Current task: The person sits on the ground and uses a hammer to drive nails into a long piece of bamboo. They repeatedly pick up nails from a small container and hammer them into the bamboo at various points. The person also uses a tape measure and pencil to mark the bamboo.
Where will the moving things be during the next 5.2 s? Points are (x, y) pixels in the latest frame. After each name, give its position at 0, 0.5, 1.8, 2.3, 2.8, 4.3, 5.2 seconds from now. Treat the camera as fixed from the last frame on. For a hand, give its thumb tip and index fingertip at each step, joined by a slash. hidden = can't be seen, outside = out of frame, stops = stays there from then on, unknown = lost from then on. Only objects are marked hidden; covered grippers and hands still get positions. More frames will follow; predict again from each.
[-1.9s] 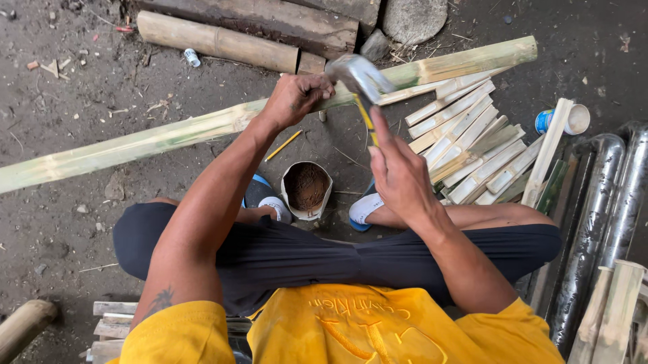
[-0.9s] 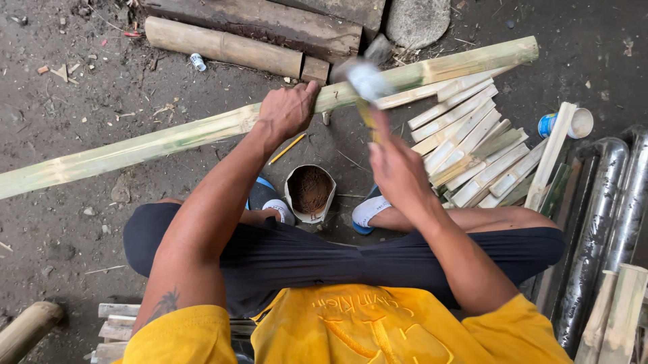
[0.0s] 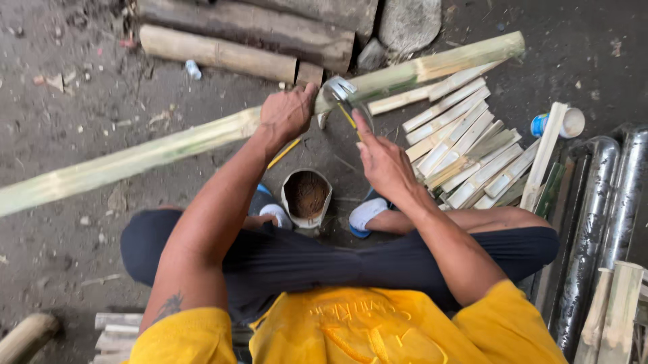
long split bamboo strip: (253, 121) (255, 117) (311, 100) (315, 100) (310, 92) (309, 90) (317, 89)
claw hammer with yellow and black handle: (348, 111) (363, 99) (387, 157) (393, 165) stops
short bamboo slat: (461, 80) (465, 73) hidden hidden hidden hidden (514, 45)
short bamboo slat: (322, 119) (325, 114) hidden (416, 54) hidden hidden hidden
left hand: (307, 98)/(307, 93) (304, 103)/(310, 94) (309, 125)/(300, 88) (315, 119)/(308, 82) (313, 114)/(303, 81) (324, 112)/(323, 80) (286, 122)/(286, 76)
right hand: (361, 149)/(358, 108) (373, 141)/(373, 104) (376, 168)/(381, 164) (410, 144)/(406, 138) (434, 180)/(433, 167) (301, 131)/(304, 116) (298, 116)/(300, 102)

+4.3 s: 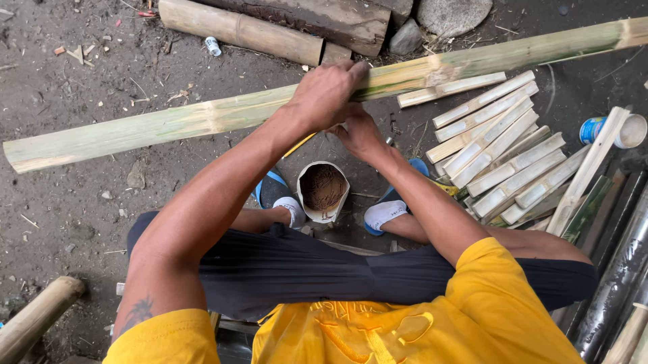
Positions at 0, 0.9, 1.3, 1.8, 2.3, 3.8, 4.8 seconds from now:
long split bamboo strip: (339, 88) (349, 88) (338, 87) (333, 89) (344, 90) (343, 73) (351, 73)
short bamboo slat: hidden (601, 45) (589, 40) (584, 54) (595, 43) (596, 24) (617, 39)
short bamboo slat: hidden hidden (464, 70) hidden hidden (447, 62) (460, 69)
short bamboo slat: hidden (321, 119) (300, 124) (297, 128) hidden hidden (293, 129)
left hand: (355, 113)/(356, 77) (313, 123)/(315, 72) (290, 128)/(289, 84) (307, 122)/(293, 82) (304, 123)/(292, 90) (304, 112)/(294, 76) (315, 104)/(319, 90)
right hand: (327, 129)/(332, 113) (325, 113)/(329, 97) (302, 123)/(302, 105) (301, 117)/(303, 100) (301, 118)/(301, 104) (329, 185)/(329, 186) (351, 119)/(355, 116)

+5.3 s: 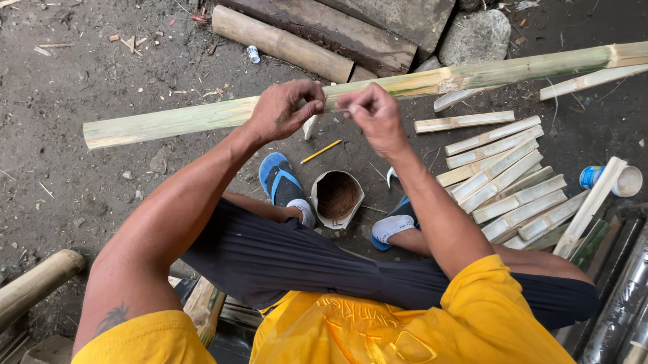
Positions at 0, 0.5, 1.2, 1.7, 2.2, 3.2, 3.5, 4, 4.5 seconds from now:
claw hammer with yellow and black handle: (395, 178) (418, 192) (381, 123) (345, 88) (376, 69) (351, 91) (359, 77) (379, 67) (409, 72)
short bamboo slat: (461, 97) (460, 96) (465, 93) (462, 96) (461, 94) (461, 90) (459, 92) (462, 92) (469, 86)
small nail: (339, 110) hidden hidden hidden hidden (319, 86) (320, 87) hidden hidden
left hand: (323, 106)/(320, 98) (315, 90)/(314, 83) (318, 83)/(318, 77) (320, 85)/(320, 81) (320, 86)/(320, 82) (317, 112)/(310, 83) (316, 111)/(314, 82) (317, 115)/(314, 86) (313, 117)/(308, 82)
right hand: (351, 104)/(355, 105) (405, 194)/(415, 184) (399, 161)/(400, 120) (368, 127)/(366, 76) (390, 108)/(407, 65) (372, 133)/(370, 88) (381, 119)/(384, 70) (389, 122)/(407, 80) (408, 120)/(436, 75)

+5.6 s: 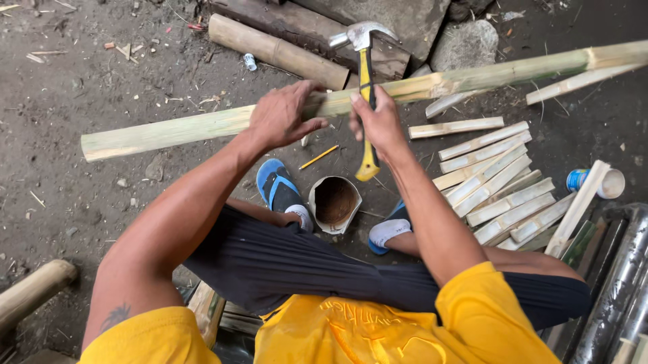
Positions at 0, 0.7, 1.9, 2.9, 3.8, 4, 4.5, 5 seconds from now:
long split bamboo strip: (354, 98) (355, 93) (358, 93) (356, 93) (371, 95) (365, 94) (404, 94) (432, 113)
claw hammer with yellow and black handle: (366, 91) (373, 100) (382, 96) (397, 90) (364, 122) (397, 154) (400, 183) (400, 182)
short bamboo slat: (579, 83) (575, 86) (585, 86) (581, 85) (588, 87) (584, 77) (625, 84) (623, 72)
short bamboo slat: (452, 101) (455, 99) (457, 101) (460, 97) (461, 101) (460, 96) (534, 88) (540, 83)
short bamboo slat: (305, 141) (310, 128) (309, 129) (307, 129) (311, 130) (310, 136) (376, 129) (388, 102)
left hand: (328, 125)/(319, 86) (320, 86)/(320, 77) (310, 88)/(306, 91) (299, 91)/(293, 94) (300, 95)/(294, 97) (314, 126)/(290, 105) (385, 119)/(363, 97) (390, 133)/(374, 100)
right hand: (351, 94)/(355, 97) (364, 108)/(359, 101) (389, 134)/(399, 86) (403, 135)/(417, 92) (367, 146)/(366, 106) (390, 167)/(389, 142) (393, 183)/(398, 175) (400, 153)/(403, 144)

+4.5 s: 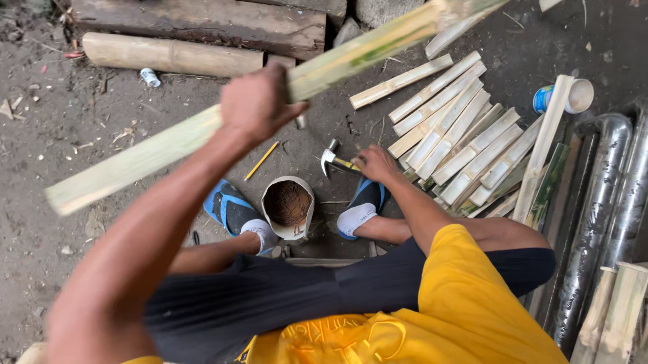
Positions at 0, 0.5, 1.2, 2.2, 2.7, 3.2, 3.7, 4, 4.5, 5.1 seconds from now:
long split bamboo strip: (319, 74) (359, 85) (373, 83) (325, 74) (313, 67) (307, 72) (284, 79) (288, 79) (284, 105) (260, 89)
short bamboo slat: (550, 4) outside hidden (486, 41) (464, 37) hidden hidden hidden hidden hidden
short bamboo slat: (456, 32) (464, 22) hidden hidden (406, 50) (398, 53) (380, 56) (386, 52) (373, 62) (356, 75)
short bamboo slat: (301, 120) (309, 85) hidden (305, 99) (304, 96) (300, 99) (290, 104) (292, 104) (283, 108) (272, 112)
short bamboo slat: (401, 82) (382, 99) (340, 157) (279, 159) (223, 198) (145, 211) (106, 188) (86, 196) (51, 211) (6, 231)
left hand: (307, 108)/(276, 89) (319, 120)/(294, 87) (184, 139)/(176, 127) (182, 148)/(145, 133) (182, 147)/(146, 135) (180, 148)/(147, 139) (183, 164)/(141, 140) (183, 161)/(147, 138) (170, 147)/(148, 128) (152, 166)/(126, 138)
right hand: (355, 162)/(359, 151) (358, 126)/(359, 116) (386, 172)/(390, 148) (340, 172)/(337, 147) (287, 180)/(284, 160) (255, 193)/(246, 168) (186, 168)/(184, 159) (185, 157)/(177, 154) (158, 167)/(105, 129) (155, 169)/(106, 145)

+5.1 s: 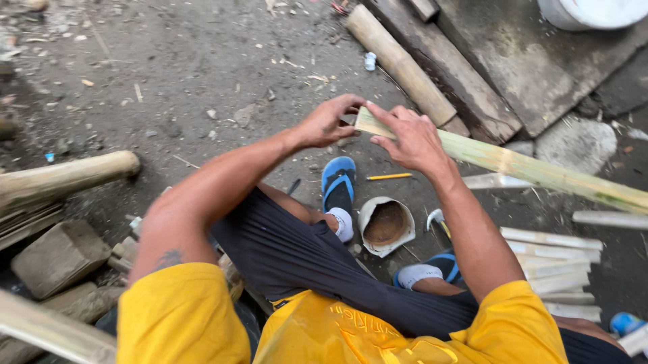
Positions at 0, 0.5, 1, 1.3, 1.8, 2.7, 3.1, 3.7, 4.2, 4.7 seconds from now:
long split bamboo strip: (506, 162) (464, 148) (482, 148) (522, 144) (543, 149) (528, 167) (524, 169) (505, 153) (523, 167) (525, 167)
claw hammer with yellow and black handle: (446, 229) (446, 229) (446, 229) (446, 229) (446, 229) hidden hidden (439, 218) (452, 216) (417, 118)
short bamboo slat: (610, 218) (590, 220) (573, 221) (634, 199) (639, 207) outside (637, 228) (623, 213) (642, 224) (624, 216)
short bamboo slat: (496, 181) (488, 184) (491, 172) (506, 160) (493, 149) (496, 175) (491, 178) (489, 169) (491, 176) (496, 173)
short bamboo slat: (348, 119) (347, 112) (347, 111) (362, 111) (360, 117) (355, 129) hidden hidden hidden hidden
left hand: (358, 134)/(365, 104) (359, 116)/(352, 95) (357, 109)/(351, 89) (372, 181)/(379, 177) (379, 221)/(375, 222) (338, 98)/(340, 89) (349, 98)/(351, 93) (347, 95)/(344, 90) (351, 101)/(348, 95) (353, 103)/(349, 98)
right hand: (374, 141)/(370, 103) (363, 124)/(365, 91) (362, 119)/(364, 87) (385, 115)/(388, 82) (371, 121)/(371, 86) (363, 125)/(364, 92) (358, 126)/(363, 92) (434, 227)/(442, 214) (449, 222)/(455, 220) (425, 155)/(436, 106)

